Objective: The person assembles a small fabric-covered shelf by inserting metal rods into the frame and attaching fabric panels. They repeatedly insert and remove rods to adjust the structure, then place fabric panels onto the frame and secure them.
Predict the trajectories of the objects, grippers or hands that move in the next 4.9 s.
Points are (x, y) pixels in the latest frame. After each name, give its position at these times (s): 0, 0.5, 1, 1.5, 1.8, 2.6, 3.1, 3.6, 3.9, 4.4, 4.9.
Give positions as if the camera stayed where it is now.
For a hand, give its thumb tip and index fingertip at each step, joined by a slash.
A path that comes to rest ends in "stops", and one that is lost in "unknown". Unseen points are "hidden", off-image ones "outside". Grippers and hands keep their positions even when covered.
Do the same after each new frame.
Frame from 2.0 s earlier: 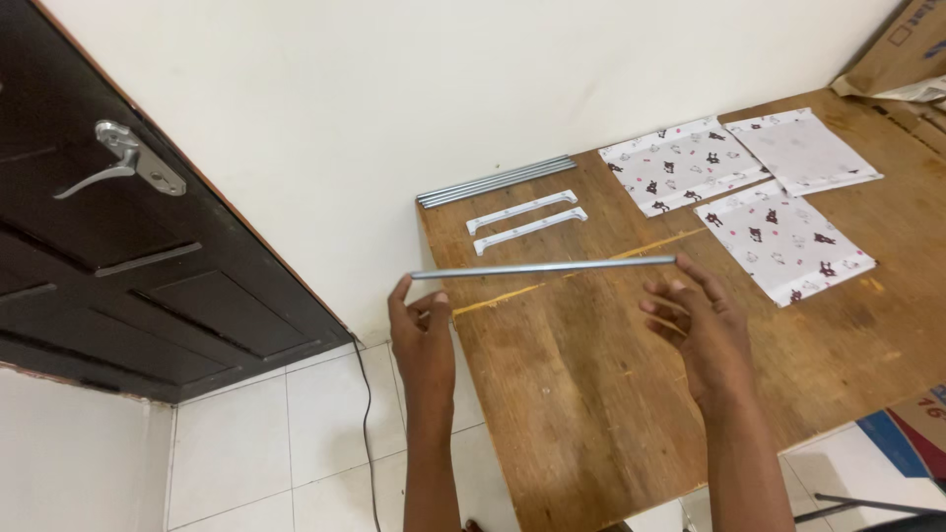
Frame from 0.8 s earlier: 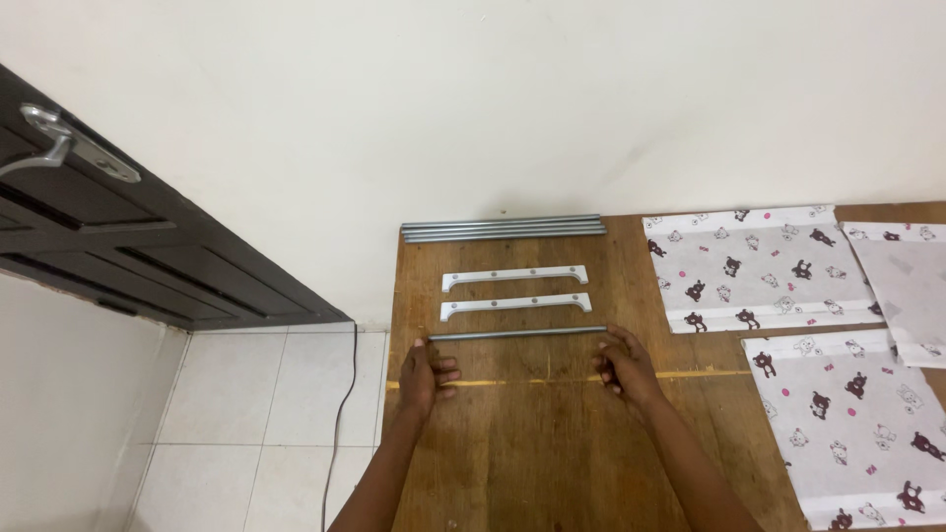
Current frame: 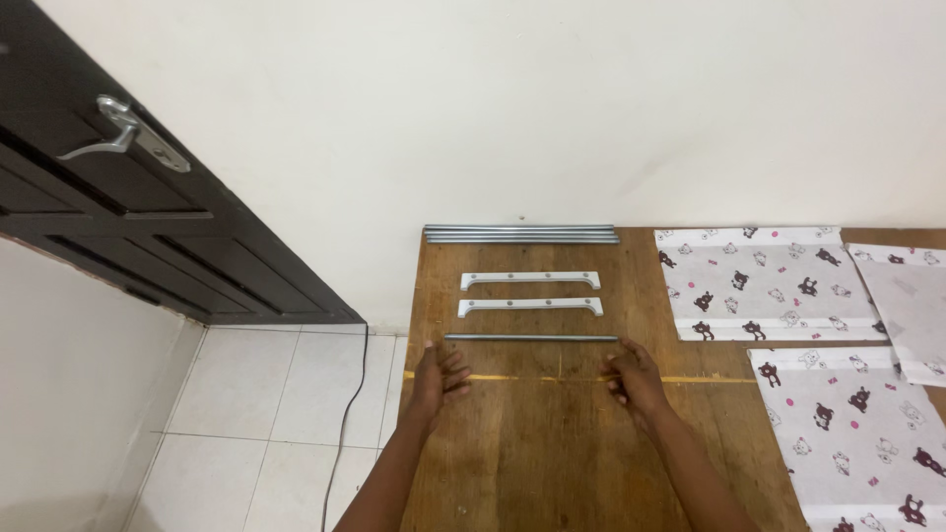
left hand: (427, 342)/(441, 346) (444, 323)/(436, 311) (131, 357)/(200, 293) outside unknown
right hand: (613, 358)/(621, 341) (611, 340)/(623, 318) (491, 286)/(519, 295) outside outside outside unknown

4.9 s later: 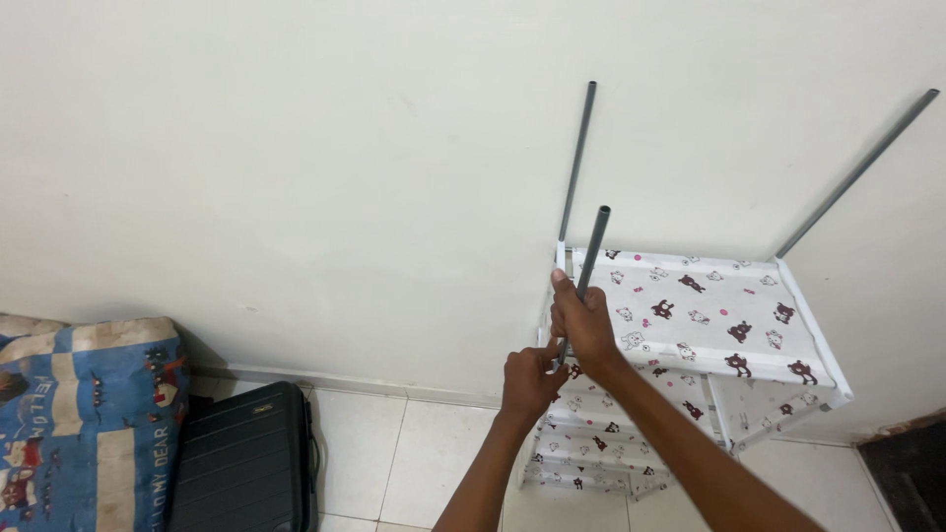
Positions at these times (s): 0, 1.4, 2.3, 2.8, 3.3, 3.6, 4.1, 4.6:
gray metal rod: (582, 284) (583, 281) (709, 163) (799, 355) outside outside hidden hidden
left hand: (567, 367)/(566, 349) (564, 367)/(558, 346) (564, 366)/(557, 338) (595, 326)/(617, 324) (797, 405)/(811, 405) outside unknown
right hand: (558, 274)/(574, 314) (555, 265)/(578, 304) (679, 143)/(673, 212) (815, 316)/(787, 331) outside outside unknown

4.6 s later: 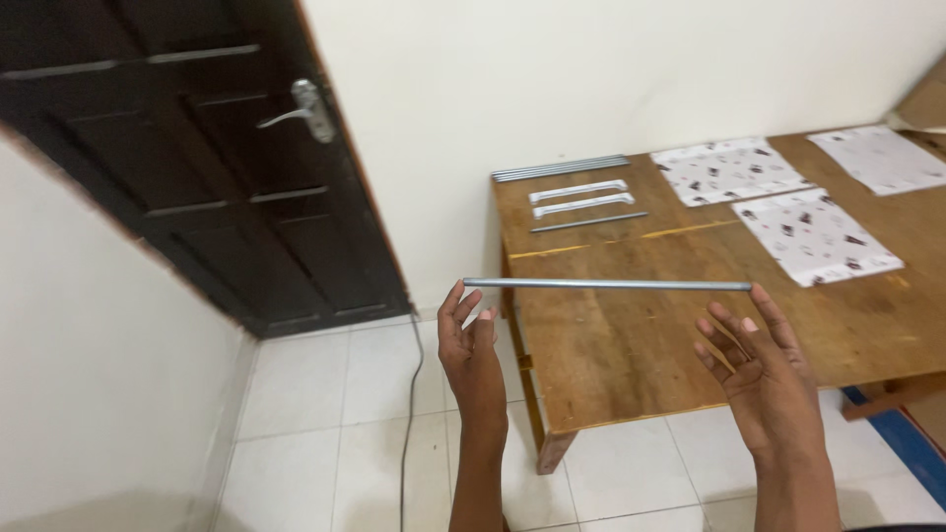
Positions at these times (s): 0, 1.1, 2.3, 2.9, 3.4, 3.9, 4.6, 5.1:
gray metal rod: (608, 284) (634, 230) (595, 232) (604, 207) (604, 207) (604, 207) hidden hidden
left hand: (485, 317)/(463, 284) (566, 252)/(547, 241) (548, 240)/(538, 240) (572, 187)/(553, 187) (585, 126)/(552, 105) (429, 171)/(360, 153) outside outside
right hand: (746, 324)/(753, 289) (724, 235)/(722, 228) (653, 230)/(652, 226) (679, 178)/(683, 175) (639, 129)/(652, 132) (514, 124)/(498, 94) (207, 352)/(172, 346) outside

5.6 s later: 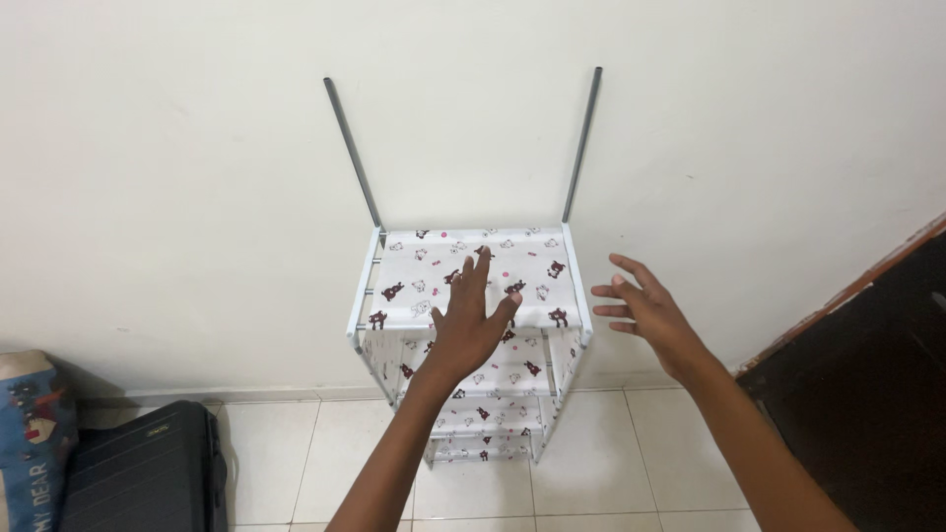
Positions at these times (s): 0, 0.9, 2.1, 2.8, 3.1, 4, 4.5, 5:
gray metal rod: (582, 145) (582, 145) (570, 171) (574, 175) (573, 167) (623, 180) (637, 211) (790, 357)
left hand: (521, 298)/(485, 250) (536, 270)/(520, 234) (541, 294)/(525, 249) (539, 295)/(523, 251) (540, 295)/(523, 249) (531, 189)/(540, 197) (543, 175)/(530, 165) (644, 255)/(646, 258)
right hand: (617, 276)/(613, 261) (562, 285)/(567, 278) (547, 158)/(558, 180) (555, 161)/(558, 190) (548, 160)/(564, 179) (623, 147)/(604, 163) (725, 238)/(744, 235) outside

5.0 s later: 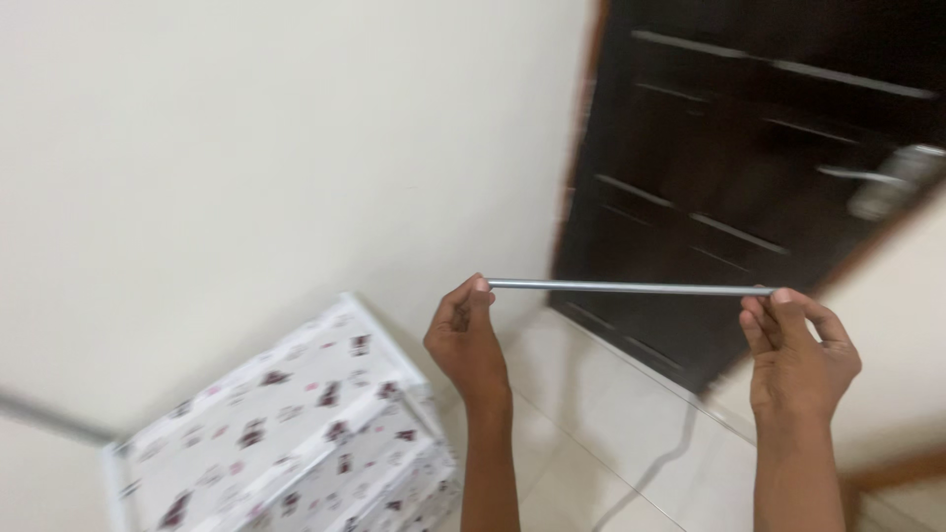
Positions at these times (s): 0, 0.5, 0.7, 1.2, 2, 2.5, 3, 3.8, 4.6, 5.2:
gray metal rod: (633, 288) outside outside hidden outside outside outside outside outside outside
left hand: (480, 280)/(482, 279) outside outside outside outside outside outside outside outside outside
right hand: (782, 292)/(785, 295) outside outside unknown

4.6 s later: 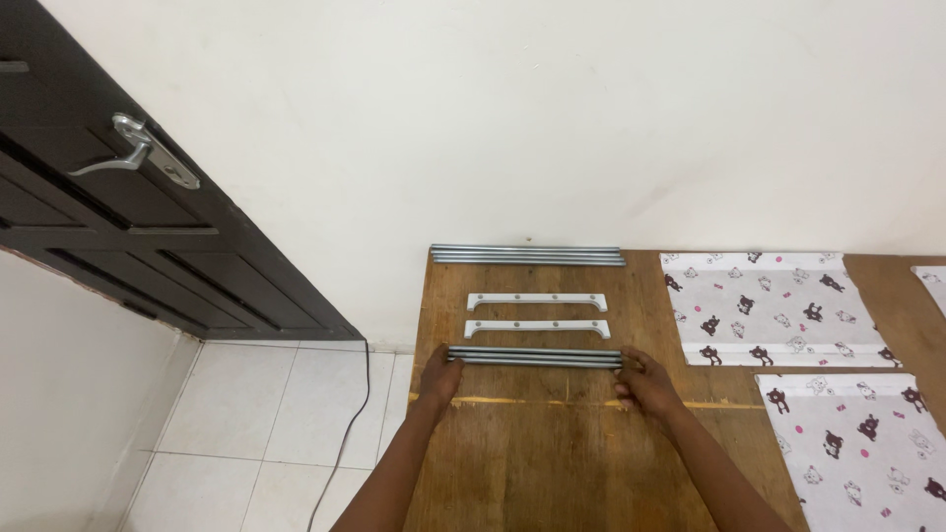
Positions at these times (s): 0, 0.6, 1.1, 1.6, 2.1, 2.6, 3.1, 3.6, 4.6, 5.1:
left hand: (461, 363)/(447, 346) (482, 340)/(469, 316) (55, 499)/outside unknown
right hand: (619, 375)/(623, 352) (601, 341)/(611, 345) (332, 382)/(364, 377) outside outside unknown

